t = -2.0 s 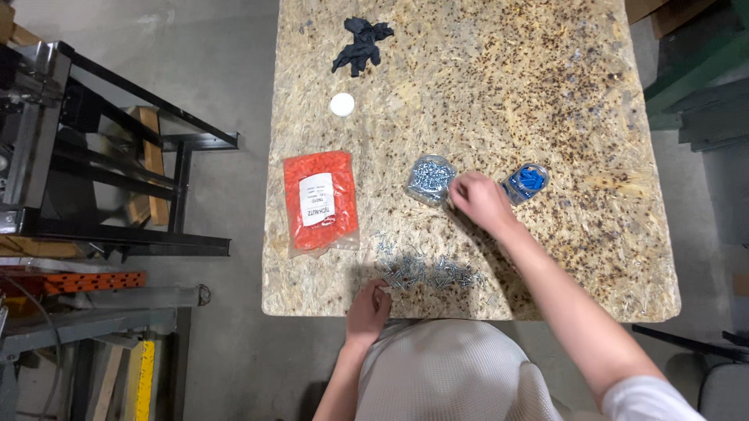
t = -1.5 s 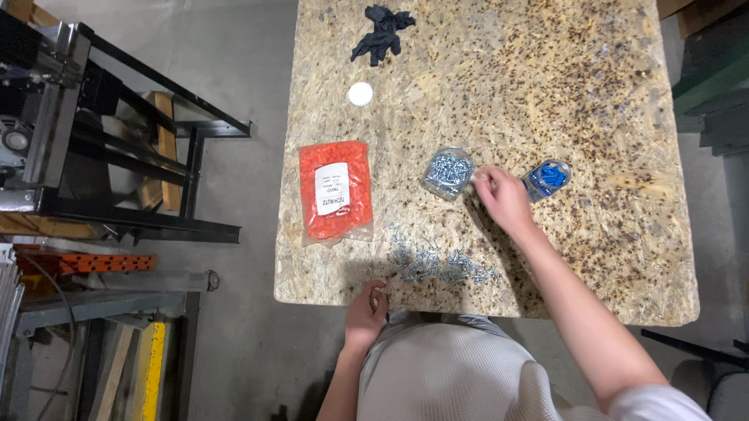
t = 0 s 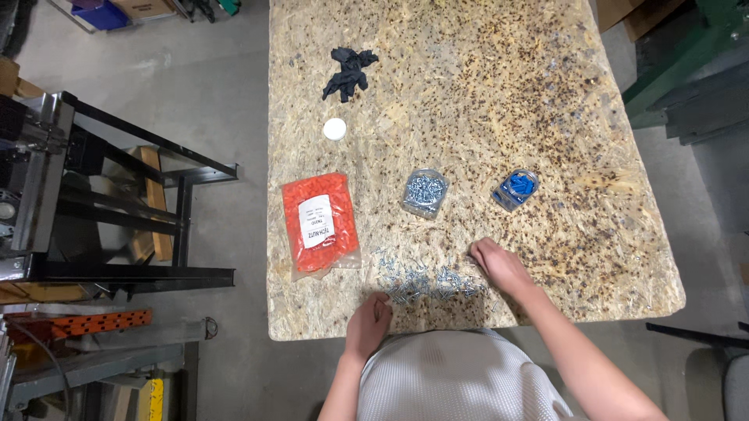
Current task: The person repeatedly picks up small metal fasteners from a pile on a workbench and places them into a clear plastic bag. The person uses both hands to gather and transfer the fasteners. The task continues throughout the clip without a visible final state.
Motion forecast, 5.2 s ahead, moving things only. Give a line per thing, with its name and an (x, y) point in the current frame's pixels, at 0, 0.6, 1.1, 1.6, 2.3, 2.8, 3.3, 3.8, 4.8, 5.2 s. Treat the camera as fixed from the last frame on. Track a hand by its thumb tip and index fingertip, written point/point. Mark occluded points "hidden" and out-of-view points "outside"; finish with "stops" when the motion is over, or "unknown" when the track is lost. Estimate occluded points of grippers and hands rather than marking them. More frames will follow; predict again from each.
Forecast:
small silver screw: (470, 251) (473, 256) (477, 248) (499, 244) (487, 254) (479, 256) (457, 198) (439, 177) hidden hidden
small silver screw: hidden (373, 250) (381, 246) (379, 239) (421, 178) hidden hidden hidden hidden hidden
small silver screw: hidden hidden hidden hidden hidden hidden hidden hidden (368, 247) (401, 196)
left hand: (388, 306)/(389, 302) (375, 258)/(375, 252) (377, 254)/(381, 253) (377, 250)/(380, 245) (423, 185)/(421, 183) (359, 217)/(360, 220) (367, 245)/(360, 238) (357, 241)/(361, 244) (363, 261)/(366, 261) (400, 199)/(397, 203)
right hand: (475, 252)/(476, 260) (474, 268)/(480, 270) (477, 262)/(481, 263) (499, 252)/(496, 252) (488, 263)/(488, 262) (482, 263)/(480, 264) (460, 203)/(462, 205) (442, 187)/(437, 180) (521, 268)/(516, 258) (519, 276)/(512, 267)

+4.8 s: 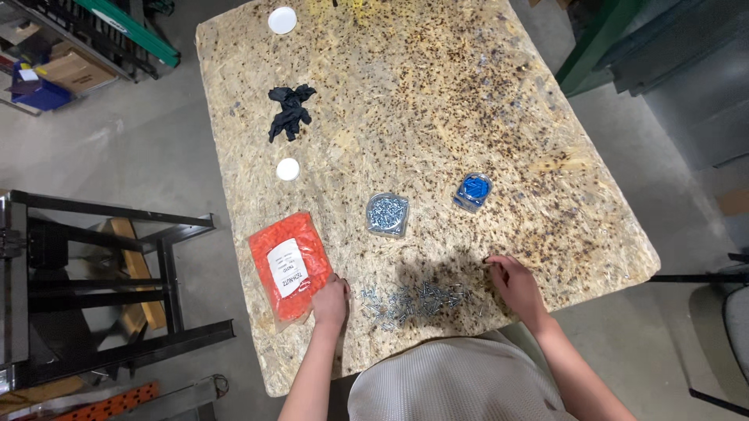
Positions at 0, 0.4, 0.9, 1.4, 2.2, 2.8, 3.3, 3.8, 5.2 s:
small silver screw: (344, 282) (361, 227) (368, 201) hidden hidden hidden hidden hidden hidden
small silver screw: hidden hidden hidden (456, 284) (388, 203) hidden hidden hidden hidden
left hand: (342, 297)/(345, 296) (360, 232)/(358, 236) (373, 208)/(371, 201) (352, 321)/(352, 309) (359, 359)/(359, 348) (350, 319)/(352, 310) (365, 303)/(359, 298) (356, 301)/(359, 303) (364, 301)/(360, 302)
right hand: (492, 272)/(486, 263) (492, 279)/(485, 272) (489, 286)/(484, 275) (456, 291)/(460, 296) (395, 206)/(392, 210) (452, 290)/(445, 281) (452, 289)/(444, 275) (422, 283)/(409, 275) (405, 224)/(401, 216)

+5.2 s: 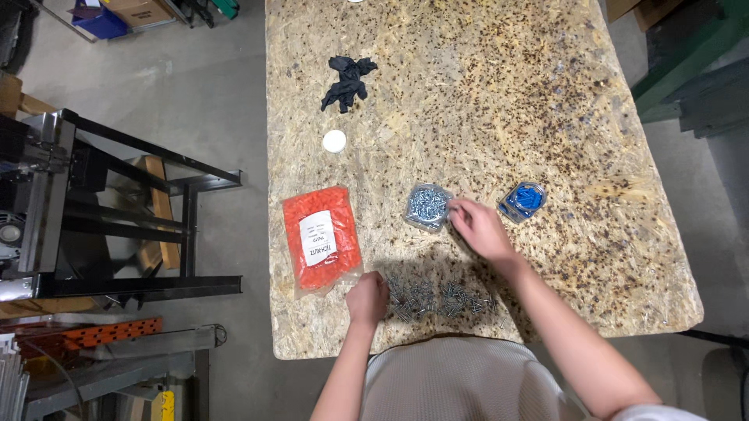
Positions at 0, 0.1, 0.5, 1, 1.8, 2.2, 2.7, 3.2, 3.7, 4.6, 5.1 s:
small silver screw: (382, 278) (382, 278) (376, 262) (418, 197) hidden hidden hidden hidden hidden hidden hidden
small silver screw: hidden hidden hidden hidden hidden hidden hidden (487, 297) (483, 296) (484, 303) (451, 227)
left hand: (386, 287)/(382, 287) (387, 289)/(382, 289) (377, 273)/(375, 274) (417, 206)/(416, 205) (393, 262)/(391, 264) (424, 211)/(424, 209) (413, 270)/(414, 259) (383, 326)/(385, 313) (397, 324)/(398, 313) (411, 322)/(407, 319) (410, 320)/(410, 322)
right hand: (451, 219)/(447, 211) (457, 240)/(453, 232) (484, 273)/(478, 264) (486, 283)/(479, 266) (483, 291)/(477, 273) (492, 294)/(487, 276) (490, 311)/(499, 310) (488, 298)/(488, 307) (484, 312)/(487, 306) (483, 317)/(486, 311) (453, 233)/(456, 235)

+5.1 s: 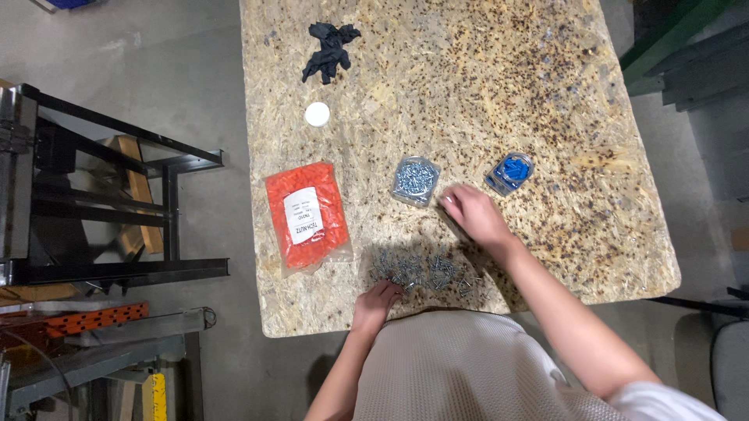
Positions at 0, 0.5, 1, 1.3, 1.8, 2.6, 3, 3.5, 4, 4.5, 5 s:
small silver screw: (442, 199) (423, 166) (430, 162) hidden hidden hidden hidden hidden hidden hidden hidden
small silver screw: hidden (385, 287) (384, 278) (386, 281) (383, 264) (401, 173) hidden hidden hidden hidden hidden
small silver screw: hidden hidden hidden hidden hidden hidden hidden (471, 272) (423, 170) hidden hidden
left hand: (402, 294)/(401, 295) (391, 292)/(388, 289) (389, 284)/(387, 284) (391, 291)/(387, 289) (385, 267)/(387, 266) (404, 178)/(402, 168) (407, 268)/(404, 263) (383, 314)/(387, 309) (369, 327)/(374, 323) (362, 325)/(367, 318) (370, 304)/(372, 297)
right hand: (444, 205)/(447, 207) (426, 176)/(427, 173) (430, 177)/(427, 168) (481, 221)/(480, 211) (490, 256)/(488, 247) (524, 275)/(523, 263) (496, 290)/(495, 279) (475, 273)/(477, 286) (427, 171)/(422, 173) (485, 264)/(490, 267) (488, 297)/(494, 298)

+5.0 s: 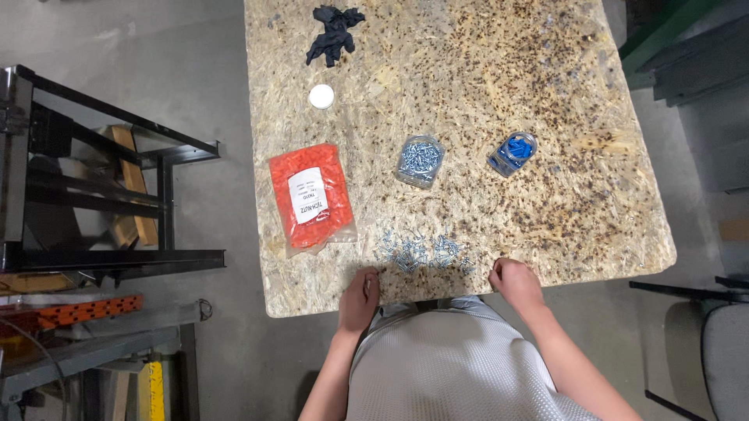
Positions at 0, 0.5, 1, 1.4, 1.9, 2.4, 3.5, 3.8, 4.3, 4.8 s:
small silver screw: (494, 268) (469, 224) (432, 147) hidden hidden hidden hidden hidden hidden hidden
small silver screw: hidden hidden (379, 251) (398, 185) (413, 156) hidden hidden hidden hidden hidden
small silver screw: hidden hidden hidden hidden hidden (451, 243) (455, 226) (440, 157) (424, 145) hidden
left hand: (375, 280)/(376, 274) (378, 261)/(380, 255) (381, 256)/(379, 257) (401, 191)/(399, 187) (411, 164)/(413, 158) (382, 261)/(382, 251) (380, 268)/(383, 258) (380, 266)/(383, 254) (374, 263)/(374, 253) (387, 259)/(388, 252)
right hand: (490, 276)/(495, 278) (468, 230)/(470, 235) (430, 160)/(432, 161) (464, 181)/(469, 186) (470, 238)/(467, 234) (450, 252)/(454, 251) (456, 223)/(454, 215) (442, 171)/(441, 158) (425, 153)/(423, 146) (443, 224)/(444, 222)

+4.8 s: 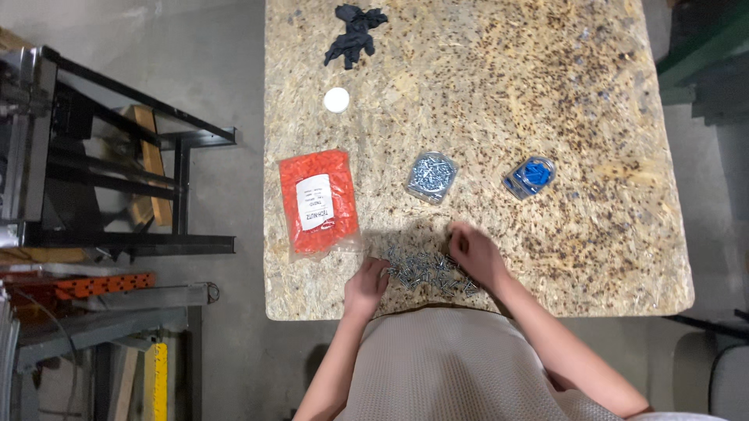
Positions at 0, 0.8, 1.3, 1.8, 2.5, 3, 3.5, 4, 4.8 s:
small silver screw: hidden (449, 255) (452, 248) (430, 172) (441, 169) hidden hidden hidden hidden
small silver screw: hidden (392, 266) (390, 265) (403, 190) (407, 171) hidden hidden hidden hidden
small silver screw: hidden hidden hidden hidden hidden (451, 243) (435, 217) hidden hidden
left hand: (388, 275)/(390, 267) (393, 273)/(392, 269) (391, 271)/(391, 272) (404, 193)/(402, 190) (408, 178)/(409, 170) (399, 288)/(395, 275) (382, 293)/(382, 283) (384, 296)/(384, 289) (377, 300)/(379, 294)
right hand: (447, 245)/(450, 243) (451, 269)/(449, 257) (456, 266)/(456, 260) (431, 181)/(431, 178) (442, 179)/(441, 172) (455, 256)/(450, 244) (436, 222)/(438, 224) (408, 226)/(405, 223) (406, 249)/(410, 249)

